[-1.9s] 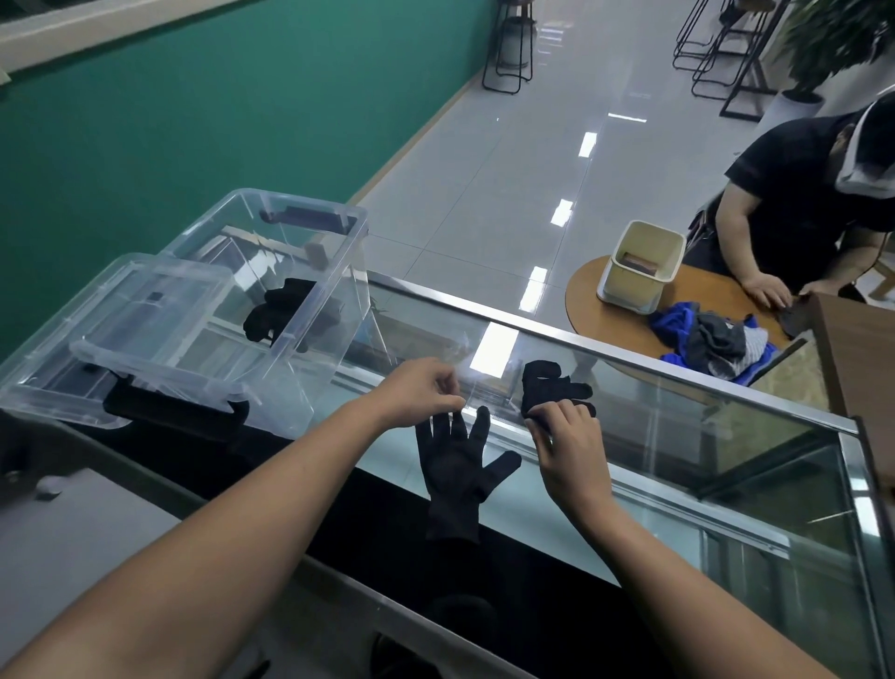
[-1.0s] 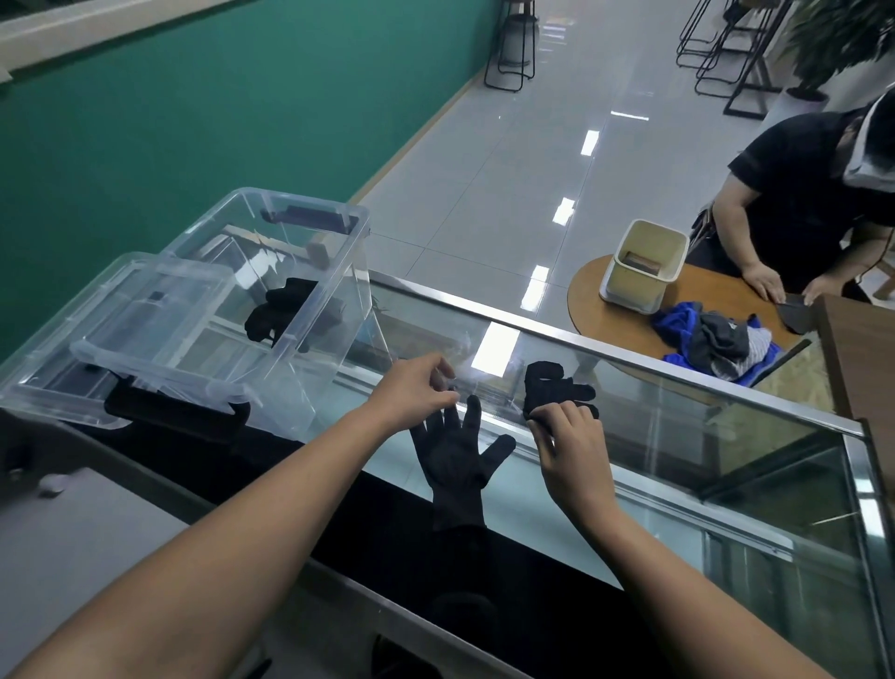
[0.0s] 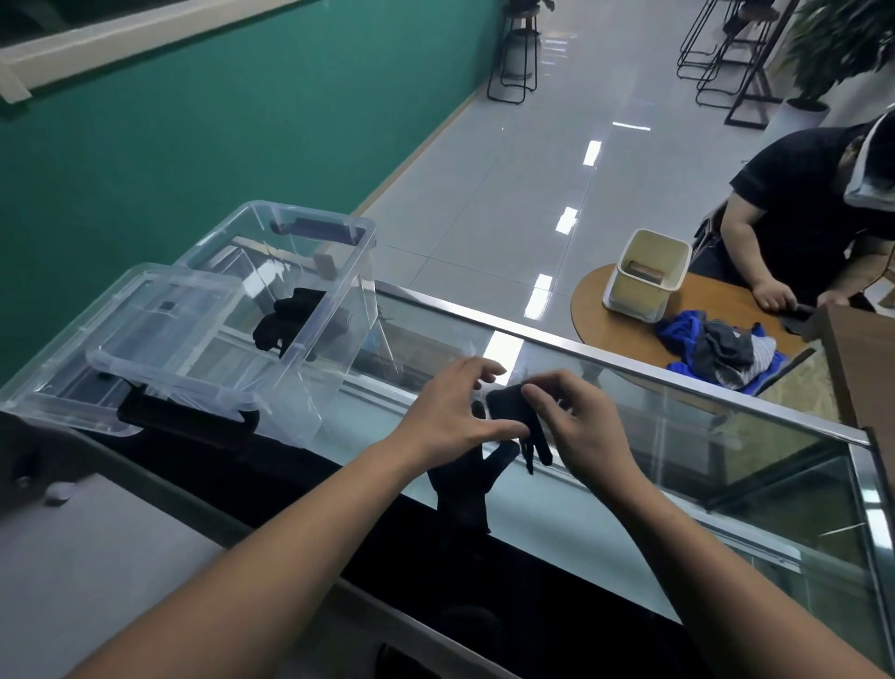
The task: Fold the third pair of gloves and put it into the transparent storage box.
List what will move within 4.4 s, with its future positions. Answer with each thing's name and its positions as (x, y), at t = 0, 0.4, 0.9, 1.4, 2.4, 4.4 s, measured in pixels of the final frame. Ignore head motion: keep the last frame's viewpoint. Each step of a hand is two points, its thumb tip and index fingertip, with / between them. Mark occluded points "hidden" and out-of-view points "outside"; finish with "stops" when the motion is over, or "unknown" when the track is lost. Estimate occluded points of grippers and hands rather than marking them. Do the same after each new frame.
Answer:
black knit glove: (515, 416) (497, 396) (485, 391) (476, 379) (466, 376) (457, 403)
left hand: (524, 429)/(503, 373) (491, 404)/(499, 356) (460, 402)/(455, 389) (436, 378)/(437, 367) (431, 342)/(443, 343) (437, 422)/(447, 410)
right hand: (529, 392)/(525, 395) (509, 367)/(507, 369) (509, 352)/(507, 350) (513, 359)/(513, 353) (514, 357)/(508, 358) (477, 360)/(426, 393)

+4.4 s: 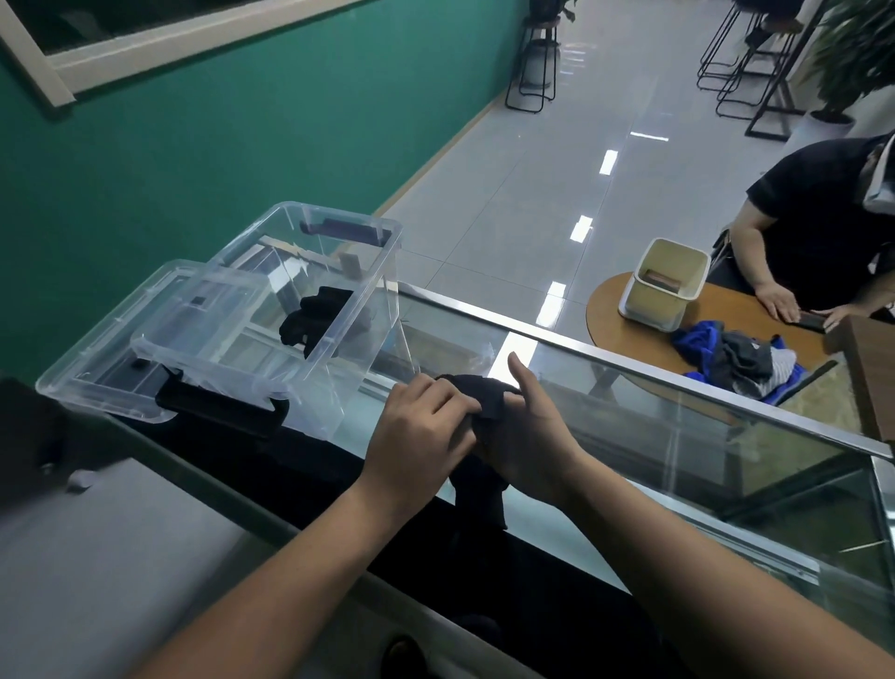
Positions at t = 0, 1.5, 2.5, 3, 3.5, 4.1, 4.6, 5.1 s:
black knit glove: (478, 493) (478, 493) hidden hidden hidden (493, 443) (483, 441) (481, 439)
black knit glove: (480, 400) (479, 444) (479, 450) (481, 452) (476, 451) (477, 446) (474, 439) (475, 436)
left hand: (460, 418)/(470, 407) (475, 509)/(480, 493) (479, 507)/(487, 459) (481, 505)/(488, 459) (483, 541)/(477, 508) (471, 495)/(467, 492) (468, 461)/(455, 458) (460, 461)/(462, 460)
right hand: (501, 359)/(449, 389) (511, 374)/(467, 415) (509, 454)/(522, 432) (531, 449)/(532, 441) (495, 513)/(493, 493) (482, 496)/(483, 488) (487, 461)/(505, 458) (496, 461)/(501, 465)

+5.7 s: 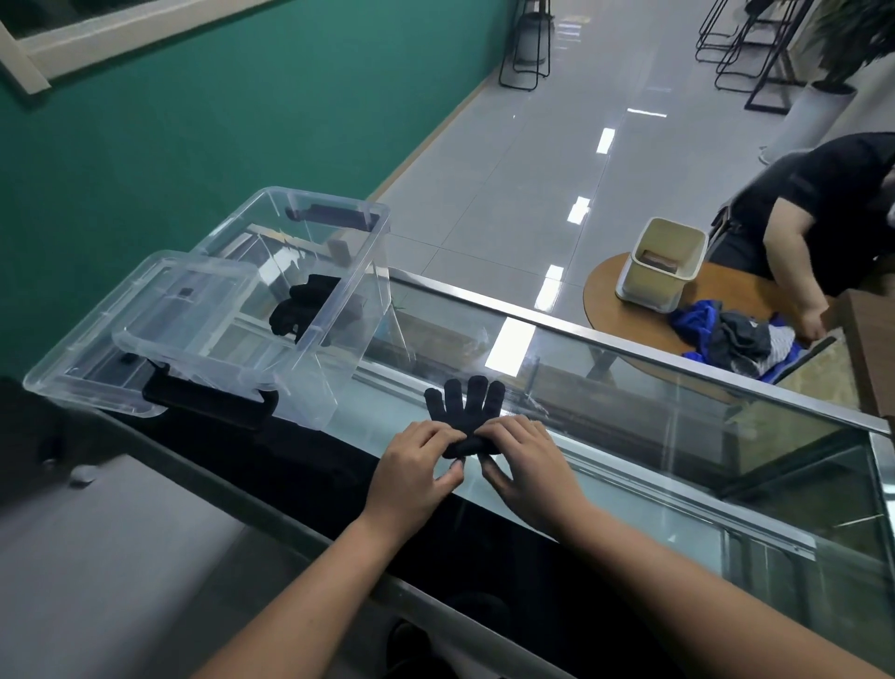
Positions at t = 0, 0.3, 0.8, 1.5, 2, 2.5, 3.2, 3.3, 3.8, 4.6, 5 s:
black knit glove: (468, 419) (467, 416) (466, 415) (467, 412) (460, 421) (463, 417) (459, 412) (463, 409) (388, 273) (286, 302) (294, 332)
black knit glove: (468, 417) (467, 414) (466, 414) (467, 411) (460, 421) (463, 418) (459, 412) (463, 410) (393, 275) (293, 304) (300, 334)
left hand: (459, 459)/(461, 438) (455, 427)/(453, 429) (449, 415)/(441, 415) (460, 443)/(460, 417) (444, 417)/(442, 413) (449, 426)/(457, 414) (445, 423)/(449, 404) (444, 416)/(452, 399) (363, 271)/(367, 261) (269, 311)/(276, 309) (263, 349)/(270, 349)
right hand: (483, 456)/(479, 438) (483, 423)/(486, 415) (485, 421)/(494, 405) (482, 444)/(474, 405) (477, 420)/(476, 407) (477, 412)/(483, 412) (473, 423)/(467, 403) (473, 419)/(469, 400) (395, 280)/(391, 262) (300, 312)/(299, 309) (311, 348)/(313, 346)

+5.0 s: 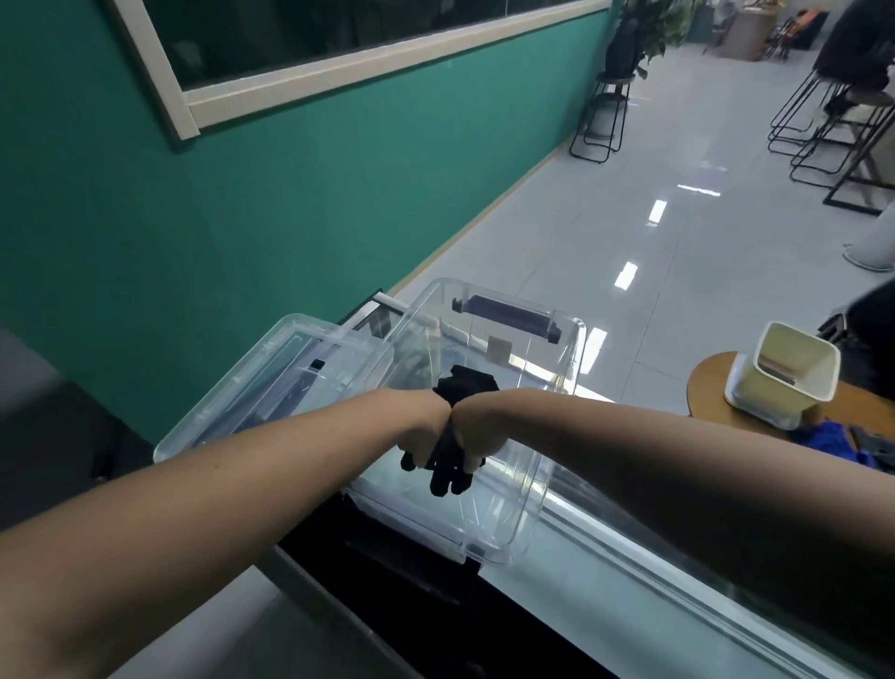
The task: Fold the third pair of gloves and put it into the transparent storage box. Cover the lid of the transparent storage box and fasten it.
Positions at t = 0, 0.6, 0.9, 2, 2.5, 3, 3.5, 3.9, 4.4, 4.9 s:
clear plastic lid with black handle: (277, 389) (277, 389) (277, 389) (295, 416) (279, 389) (289, 351) (324, 307) (418, 324) (452, 367) (450, 392)
left hand: (415, 457)/(421, 457) (438, 384)/(442, 373) (398, 380)/(399, 376) (172, 438)/(173, 430) (126, 364)/(132, 375) (215, 324)/(212, 320) (235, 317)/(222, 311) (325, 307)/(333, 327) (378, 323)/(348, 361) (379, 345)/(353, 369)
right hand: (468, 464)/(464, 456) (470, 401)/(475, 403) (454, 400)/(447, 402) (242, 391)/(255, 398) (200, 354)/(217, 378) (260, 278)/(281, 289) (377, 263)/(370, 263) (500, 318)/(486, 320) (549, 363)/(567, 398) (547, 385)/(577, 415)

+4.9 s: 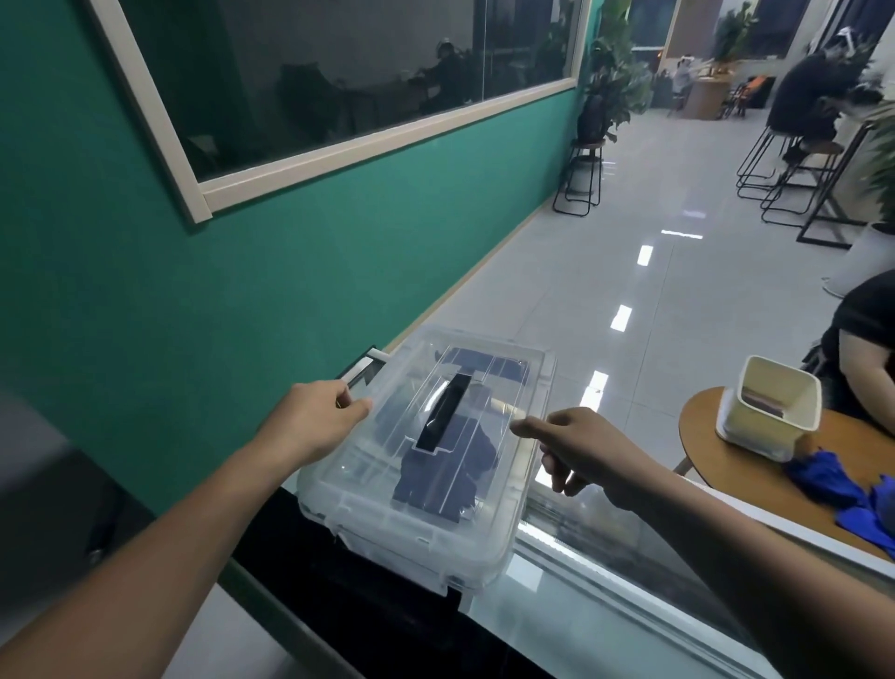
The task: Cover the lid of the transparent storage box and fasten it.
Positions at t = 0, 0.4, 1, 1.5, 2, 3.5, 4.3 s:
clear plastic lid with black handle: (435, 438) (435, 441) (425, 433) (426, 415) (431, 408) (421, 406) (421, 406)
transparent storage box with black latches: (432, 472) (432, 472) (422, 465) (426, 450) (432, 445) (423, 448) (423, 448)
left hand: (365, 398)/(343, 420) (373, 401)/(349, 422) (367, 393)/(351, 409) (388, 349)/(379, 356) (400, 345)/(400, 335) (312, 401)/(315, 387) (325, 376)/(321, 360)
right hand: (513, 425)/(542, 452) (515, 431)/(543, 459) (492, 442)/(500, 468) (418, 454)/(404, 514) (388, 450)/(371, 506) (503, 402)/(536, 375) (515, 388)/(525, 381)

